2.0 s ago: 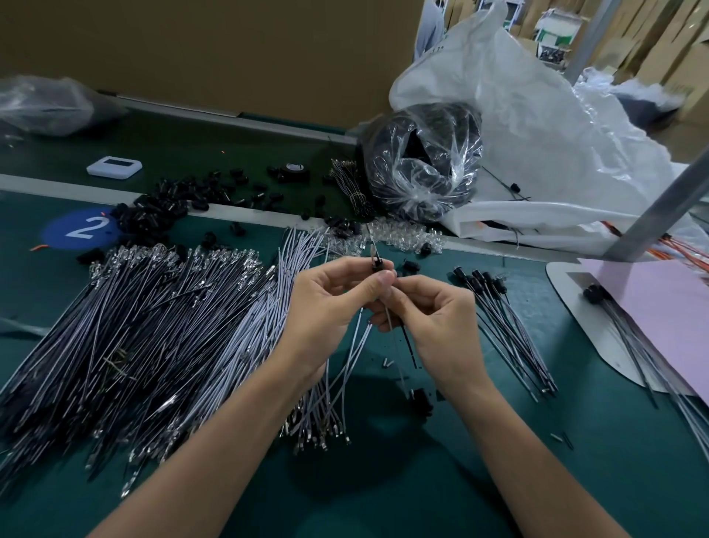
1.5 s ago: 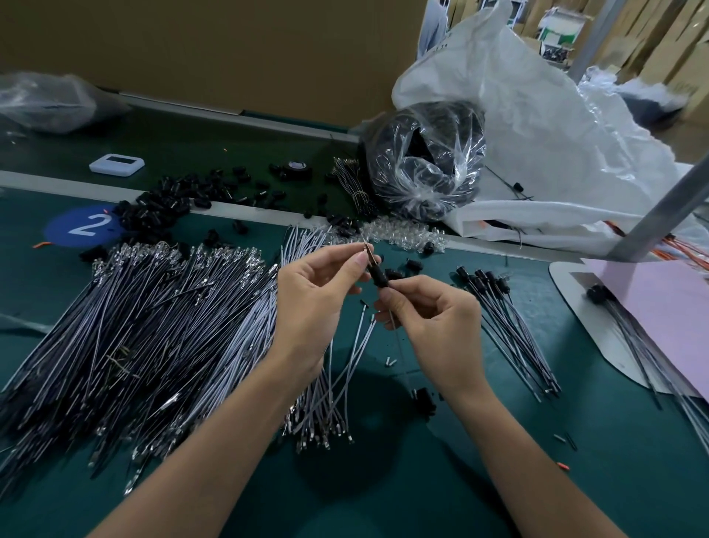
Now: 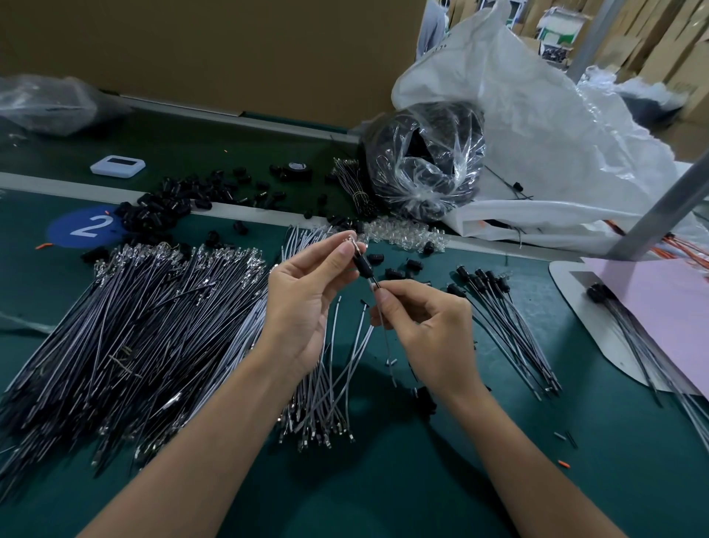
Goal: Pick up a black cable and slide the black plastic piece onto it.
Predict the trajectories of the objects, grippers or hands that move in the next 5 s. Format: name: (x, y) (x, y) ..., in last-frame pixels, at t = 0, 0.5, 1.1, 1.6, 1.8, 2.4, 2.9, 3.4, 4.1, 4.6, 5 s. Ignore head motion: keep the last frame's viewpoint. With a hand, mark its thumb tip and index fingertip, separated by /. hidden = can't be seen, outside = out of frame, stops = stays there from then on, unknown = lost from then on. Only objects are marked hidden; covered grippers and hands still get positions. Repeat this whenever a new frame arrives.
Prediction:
cable pair with black plastic socket: (374, 291) (376, 295) (387, 293) (400, 298) (393, 295) (375, 285) (330, 326) (333, 339) (348, 325) (364, 297) (372, 294)
small clear bulb: hidden hidden hidden hidden hidden hidden hidden hidden (419, 232) (388, 274) (389, 280)
left hand: (351, 251)/(355, 236) (357, 251)/(364, 246) (373, 263)/(384, 262) (402, 288)/(401, 260) (392, 275)/(395, 255) (380, 265)/(383, 250) (376, 301)/(377, 288) (380, 307)/(380, 299) (380, 293)/(383, 284) (389, 302)/(384, 288) (392, 300)/(386, 291)
right hand: (382, 291)/(371, 289) (377, 295)/(370, 290) (381, 288)/(374, 277) (392, 282)/(384, 278) (383, 287)/(376, 288) (366, 294)/(362, 299) (427, 245)/(406, 238) (403, 243)/(390, 230) (411, 236)/(402, 228) (389, 280)/(390, 261) (396, 283)/(393, 273)

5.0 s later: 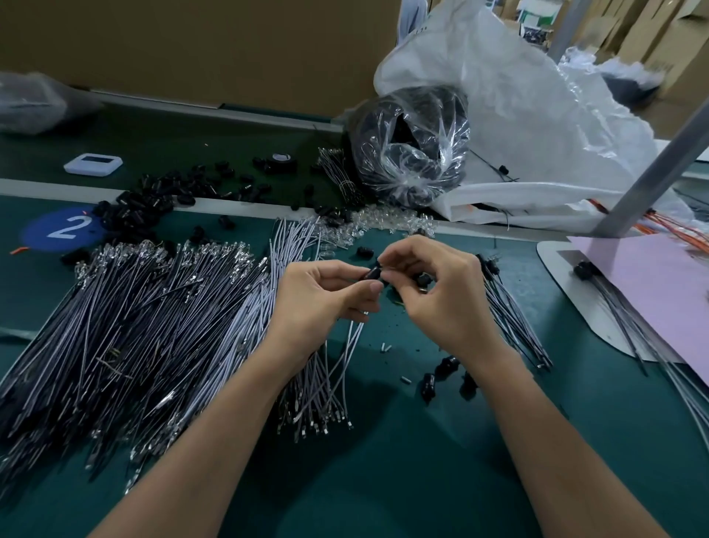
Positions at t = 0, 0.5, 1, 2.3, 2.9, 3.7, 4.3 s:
cable pair with black plastic socket: (363, 282) (361, 291) (371, 295) (357, 271) (347, 275) (357, 271) (369, 287)
small clear bulb: (380, 267) (389, 279) (392, 288) (420, 247) (402, 252) (383, 260) (389, 284)
left hand: (383, 286)/(377, 278) (379, 303)/(380, 281) (383, 305)/(385, 290) (376, 284)/(374, 259) (376, 273)/(365, 242) (376, 282)/(372, 258) (382, 300)/(378, 284)
right hand: (387, 270)/(384, 260) (384, 284)/(382, 264) (394, 289)/(392, 288) (420, 252)/(422, 240) (403, 259)/(405, 245) (385, 263)/(384, 257) (384, 288)/(386, 280)

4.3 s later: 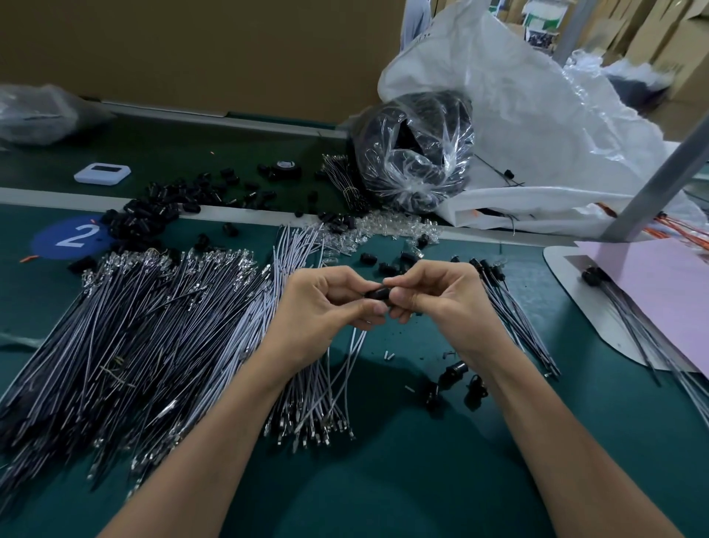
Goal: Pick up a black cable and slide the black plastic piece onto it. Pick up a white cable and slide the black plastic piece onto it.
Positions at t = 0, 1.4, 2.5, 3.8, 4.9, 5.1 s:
white cable: (351, 361) (353, 358) (405, 304) (411, 290) (422, 273) (423, 270)
black cable: hidden hidden hidden (395, 326) (430, 300) (430, 298)
left hand: (384, 308)/(381, 291) (303, 229)/(326, 255) (299, 235)/(302, 232) (362, 297)/(387, 298) (368, 254)/(372, 237) (360, 257)/(366, 252)
right hand: (387, 296)/(388, 287) (390, 317)/(369, 318) (396, 275)/(407, 257) (398, 270)/(393, 277) (410, 264)/(408, 264) (412, 264)/(410, 263)

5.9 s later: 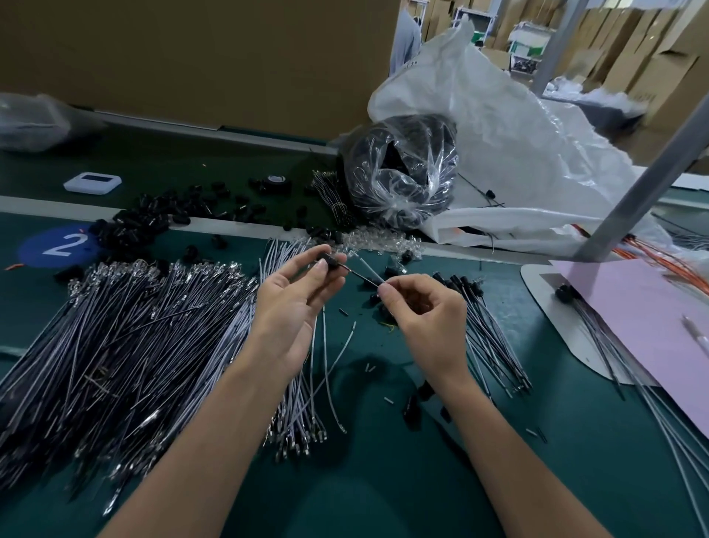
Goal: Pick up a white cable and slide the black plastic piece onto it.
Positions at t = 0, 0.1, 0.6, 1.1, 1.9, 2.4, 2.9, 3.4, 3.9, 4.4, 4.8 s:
white cable: (397, 293) (398, 290) (401, 288) (400, 296) (400, 293) (388, 294) (371, 295) (368, 263) (399, 357) (367, 346) (367, 342)
black cable: (374, 284) (378, 283) (380, 284) (396, 298) (393, 293) (386, 294) (371, 296) (368, 269) (403, 357) (382, 351) (380, 347)
black plastic socket: (328, 262) (328, 261) (332, 272) (358, 294) (332, 269) (355, 281) (363, 291) (419, 262) (368, 285) (353, 283) (354, 283)
left hand: (326, 265)/(332, 250) (325, 264)/(329, 249) (341, 281)/(346, 255) (365, 304)/(367, 279) (321, 269)/(320, 260) (348, 279)/(345, 273) (354, 280)/(353, 277) (306, 268)/(302, 251) (386, 300)/(387, 285) (359, 279)/(366, 269) (347, 268)/(353, 258)
right hand: (381, 287)/(381, 286) (384, 285)/(383, 285) (385, 284)/(385, 284) (381, 289)/(378, 289) (383, 291)/(382, 281) (377, 293)/(374, 283) (367, 298)/(368, 287) (423, 264)/(413, 259) (379, 285)/(374, 290) (352, 306)/(347, 304) (354, 303)/(352, 301)

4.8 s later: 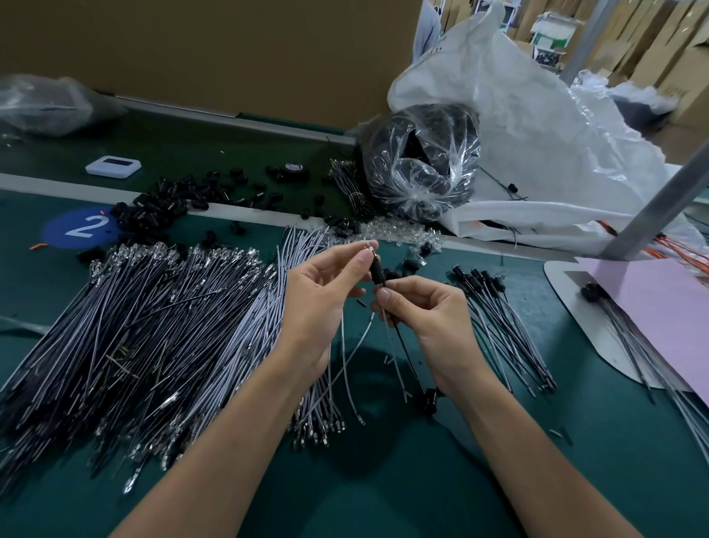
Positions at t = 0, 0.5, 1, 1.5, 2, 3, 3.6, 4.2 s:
white cable: (389, 333) (399, 328) (401, 327) (399, 329) (412, 328) (397, 308) (301, 273) (315, 315)
black cable: (402, 338) (403, 337) (406, 335) (404, 338) (416, 333) (399, 310) (299, 275) (313, 315)
black plastic socket: (377, 272) (377, 273) (378, 275) (376, 279) (388, 268) (382, 259) (287, 212) (346, 254)
left hand: (371, 256)/(377, 246) (369, 257)/(372, 250) (376, 260)/(377, 252) (378, 261)/(378, 255) (403, 280)/(395, 262) (398, 278)/(401, 267) (294, 226)/(318, 229) (345, 262)/(353, 255)
right hand: (377, 293)/(374, 290) (376, 290)/(378, 286) (375, 294)/(380, 289) (371, 294)/(372, 287) (388, 283)/(382, 282) (373, 291)/(378, 295) (421, 250)/(399, 263) (342, 270)/(344, 273)

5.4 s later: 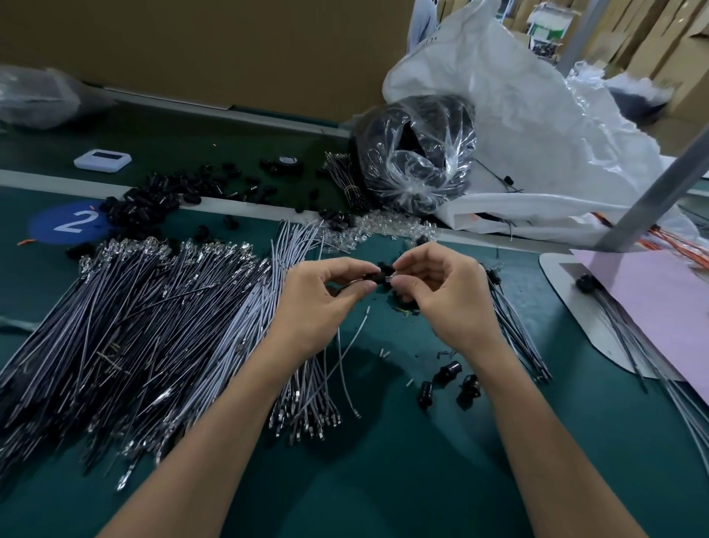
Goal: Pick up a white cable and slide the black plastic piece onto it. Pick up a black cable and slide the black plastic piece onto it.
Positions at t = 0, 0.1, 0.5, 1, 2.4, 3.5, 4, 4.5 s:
white cable: (343, 287) (344, 290) (351, 297) (355, 303) hidden hidden hidden hidden
black cable: (343, 289) (344, 292) (351, 299) (355, 305) hidden hidden hidden hidden
black plastic socket: (376, 278) (379, 281) (392, 294) (395, 301) hidden hidden hidden hidden
small clear bulb: (391, 278) (393, 280) (401, 292) (402, 300) hidden hidden hidden hidden
white cable: (351, 344) (351, 344) (351, 344) (351, 344) (351, 344) (344, 361) (413, 282) (422, 285)
left hand: (372, 285)/(380, 271) (374, 287)/(383, 273) (384, 298)/(391, 277) (389, 306)/(393, 281) (315, 224)/(341, 237) (328, 311)/(340, 264) (350, 299)/(342, 257) (174, 286)/(193, 279)
right hand: (391, 280)/(394, 268) (389, 281)/(392, 271) (397, 292)/(399, 288) (400, 302)/(398, 291) (356, 311)/(382, 322) (346, 327)/(367, 342) (431, 237)/(437, 222) (425, 241)/(420, 232)

